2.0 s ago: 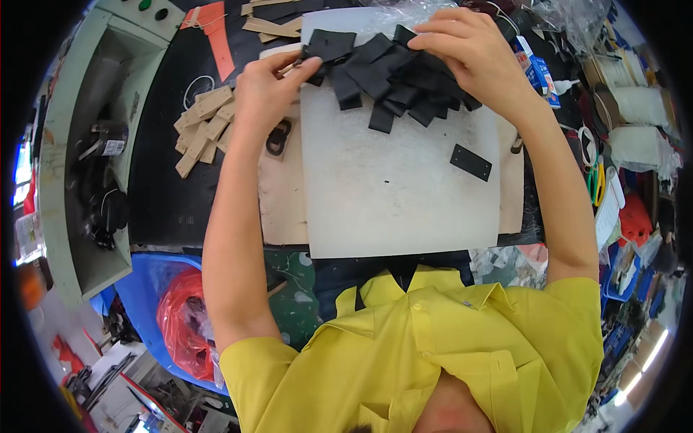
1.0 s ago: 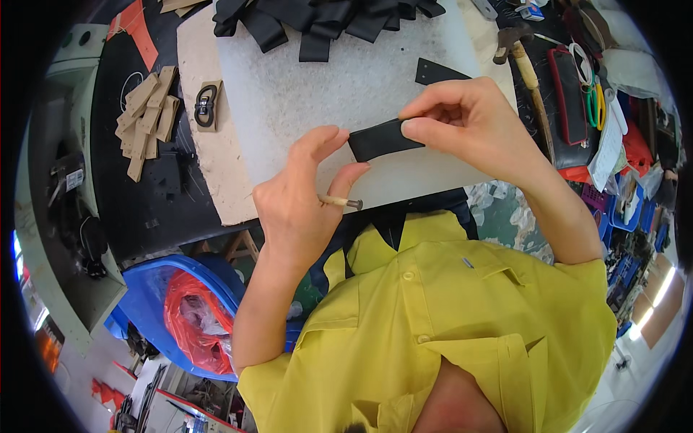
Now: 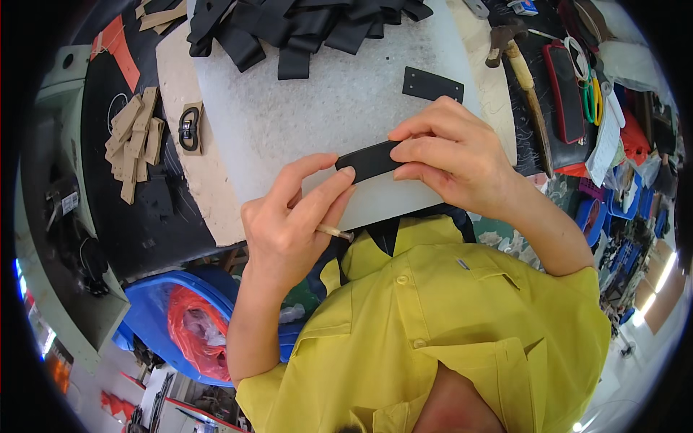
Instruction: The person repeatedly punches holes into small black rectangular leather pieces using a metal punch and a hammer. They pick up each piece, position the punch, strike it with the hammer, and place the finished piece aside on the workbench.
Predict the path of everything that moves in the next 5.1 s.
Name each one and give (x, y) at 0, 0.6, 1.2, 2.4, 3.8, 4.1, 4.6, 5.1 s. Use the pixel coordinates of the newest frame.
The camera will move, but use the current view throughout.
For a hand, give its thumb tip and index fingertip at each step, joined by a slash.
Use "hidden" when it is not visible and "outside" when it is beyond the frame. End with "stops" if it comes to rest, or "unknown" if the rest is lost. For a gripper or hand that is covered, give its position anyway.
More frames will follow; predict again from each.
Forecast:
metal punch with tape-wrapped shaft: (331, 232) (335, 232) (338, 226) (336, 232) (335, 226) (345, 220) (245, 150) (337, 130)
black template with four holes: (433, 86) (432, 84) (437, 85) (374, 161) (370, 159) (368, 158) (367, 160) (375, 162)
left hand: (342, 188)/(347, 173) (344, 188)/(348, 174) (346, 185)/(349, 174) (350, 190)/(350, 175) (344, 185)/(345, 176) (343, 183)/(344, 177) (218, 134)/(247, 105) (359, 130)/(356, 126)
right hand: (405, 173)/(406, 155) (455, 99)/(456, 80) (456, 96)/(456, 81) (390, 152)/(398, 145) (408, 171)/(410, 158) (406, 169)/(410, 157) (410, 167)/(414, 163) (405, 171)/(413, 160)

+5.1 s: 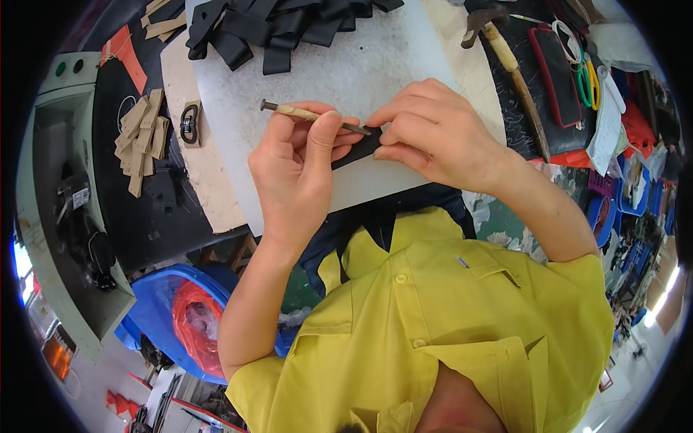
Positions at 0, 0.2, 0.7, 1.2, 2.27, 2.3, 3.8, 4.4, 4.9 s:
metal punch with tape-wrapped shaft: (315, 117) (322, 124) (334, 128) (381, 121) (322, 118) (323, 119) (270, 139) (279, 151) (316, 142)
wooden-handled hammer: (505, 56) (505, 56) (505, 56) (542, 74) (465, 140) (465, 141) (439, 138) (439, 143) (485, 55)
black template with four holes: (358, 148) (362, 148) (369, 138) stops
left hand: (334, 115)/(335, 113) (339, 122)/(339, 119) (365, 132)/(346, 140) (385, 133)/(367, 143) (343, 117)/(341, 120) (345, 117)/(342, 121) (297, 130)/(296, 132) (302, 146)/(297, 147) (325, 150)/(314, 160)
right hand: (386, 155)/(391, 142) (386, 153)/(391, 138) (500, 50)/(502, 34) (543, 112)/(549, 82) (468, 157)/(471, 133) (467, 156)/(470, 132) (462, 145)/(473, 134) (465, 147)/(475, 138) (513, 89)/(516, 72)

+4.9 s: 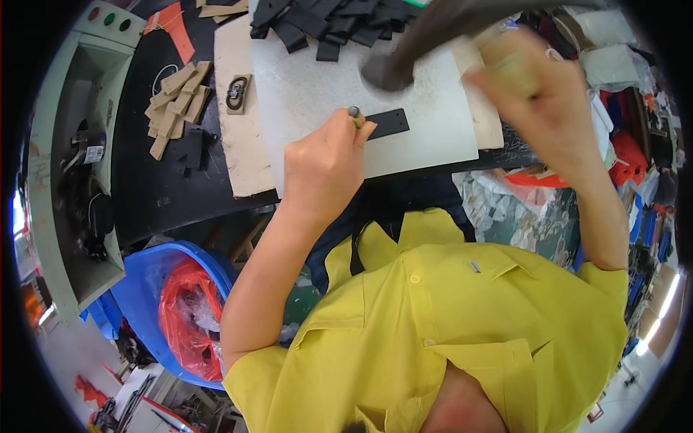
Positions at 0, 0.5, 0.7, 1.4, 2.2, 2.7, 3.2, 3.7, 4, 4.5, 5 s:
metal punch with tape-wrapped shaft: (356, 117) (371, 116) (309, 109) (338, 108) (380, 100) (366, 121) (324, 133) (241, 33) (258, 61) (297, 122) (358, 168)
wooden-handled hammer: (493, 54) (430, 108) (428, 116) (433, 119) (504, 69) (501, 74) stops
black template with four holes: (384, 124) (384, 124) (384, 124) (384, 124) (384, 124) (386, 119) (439, 65) stops
folded black leather piece: hidden hidden hidden hidden hidden hidden hidden outside (347, 37) (395, 128) (402, 127)
flat black leather piece: hidden hidden hidden hidden hidden hidden hidden (272, 12) (254, 17) (343, 109) hidden
left hand: (362, 125)/(353, 130) (369, 127)/(359, 132) (335, 109)/(331, 109) (356, 114)/(346, 113) (379, 115)/(363, 110) (364, 126)/(352, 104) (324, 118)/(312, 110) (258, 36)/(246, 24) (247, 43)/(234, 33) (314, 118)/(312, 118) (373, 155)/(356, 101)
right hand: (511, 83)/(513, 72) (450, 126)/(463, 110) (448, 133)/(458, 119) (454, 130)/(459, 114) (505, 72)/(512, 59) (408, 123)/(406, 113) (442, 44)/(445, 32) outside outside (429, 167)/(411, 152) (427, 116)/(424, 115)

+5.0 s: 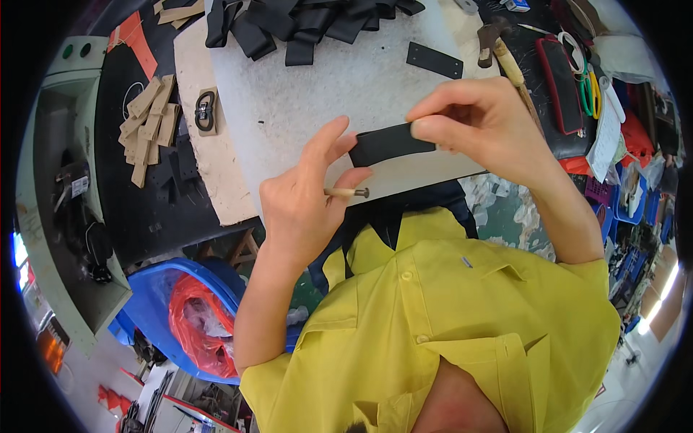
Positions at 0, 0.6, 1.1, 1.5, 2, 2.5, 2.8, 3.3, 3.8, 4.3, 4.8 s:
metal punch with tape-wrapped shaft: (344, 193) (340, 202) (346, 202) (346, 204) (350, 199) (350, 202) (348, 205) (345, 203) (346, 192) (255, 116) (350, 114)
black template with four holes: (434, 61) (434, 61) (434, 61) (429, 59) (408, 108) (378, 147) (377, 148) (379, 145) (378, 146) (375, 148) (384, 150)
folded black leather piece: (391, 143) (380, 148) (375, 146) (378, 147) (380, 145) hidden hidden hidden hidden hidden hidden
left hand: (361, 170)/(334, 116) (356, 175)/(344, 143) (346, 173)/(355, 158) (345, 172)/(355, 161) (351, 171)/(357, 160) (356, 175)/(356, 157) (356, 176)/(358, 159) (349, 173)/(354, 161) (349, 170)/(355, 156) (258, 106)/(268, 89) (370, 116)/(367, 115)
right hand: (420, 130)/(418, 126) (393, 139)/(394, 132) (411, 154)/(414, 142) (453, 77)/(451, 66) (428, 105)/(419, 92) (393, 138)/(396, 133) (391, 140)/(394, 132) (413, 154)/(418, 137) (414, 156)/(417, 143) (423, 156)/(423, 148) (418, 159)/(423, 150)

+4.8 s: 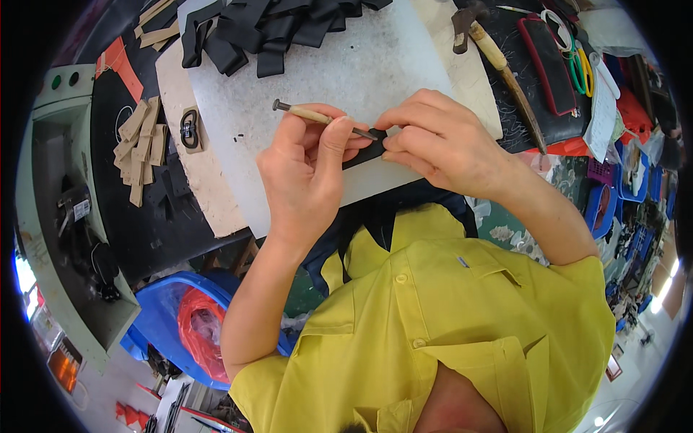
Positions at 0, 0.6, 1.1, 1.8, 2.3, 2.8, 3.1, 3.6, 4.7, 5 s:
metal punch with tape-wrapped shaft: (324, 119) (333, 127) (383, 126) (371, 132) (331, 122) (391, 105) (386, 108) (272, 140) (340, 148) (342, 132)
wooden-handled hammer: (493, 52) (493, 52) (529, 49) (458, 137) (459, 144) (632, 162) (497, 108) (444, 148) (622, 209) (452, 104)
left hand: (344, 119)/(342, 117) (367, 134)/(351, 139) (383, 138)/(371, 145) (377, 140)/(368, 140) (356, 122)/(348, 124) (393, 122)/(377, 131) (385, 123)/(371, 129) (297, 133)/(299, 131) (339, 154)/(327, 168) (343, 149)/(330, 160)
right hand: (400, 156)/(404, 147) (450, 98)/(451, 75) (506, 74)/(524, 63) (464, 151)/(488, 135) (471, 159)/(485, 140) (567, 62)/(586, 55) (497, 121)/(520, 108) (468, 148)/(474, 135) (563, 115)/(572, 108) (463, 122)/(483, 106)

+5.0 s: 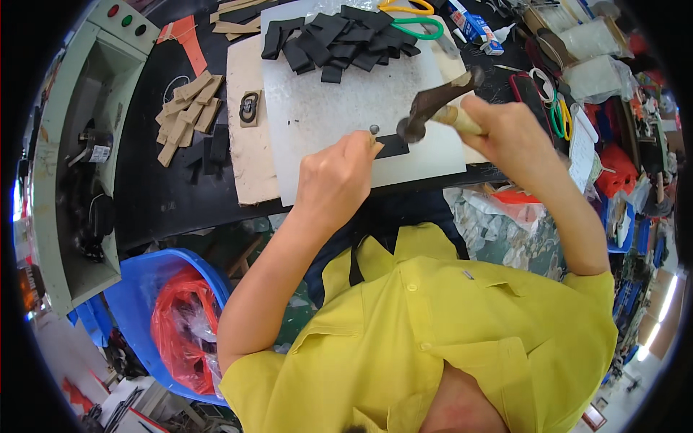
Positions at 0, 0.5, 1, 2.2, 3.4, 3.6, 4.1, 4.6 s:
metal punch with tape-wrapped shaft: (374, 133) (365, 152) (331, 149) (334, 128) (371, 146) (288, 131) hidden hidden
wooden-handled hammer: (453, 114) (479, 93) (438, 141) (422, 140) (463, 67) stops
black template with four holes: (390, 146) (390, 146) (390, 146) (390, 146) (390, 146) (369, 151) (421, 98) (418, 102)
left hand: (371, 147)/(361, 152) (365, 154)/(358, 157) (359, 146)/(352, 143) (350, 133)/(346, 131) (369, 148)/(359, 146) (310, 134)/(318, 124) (241, 144)/(237, 147) (275, 62)/(262, 58)
right hand: (459, 135)/(473, 122) (450, 124)/(454, 113) (431, 149)/(439, 137) (441, 157)/(444, 140) (455, 98)/(463, 80) (385, 153)/(385, 141) (426, 81)/(427, 65) (315, 41)/(303, 38)

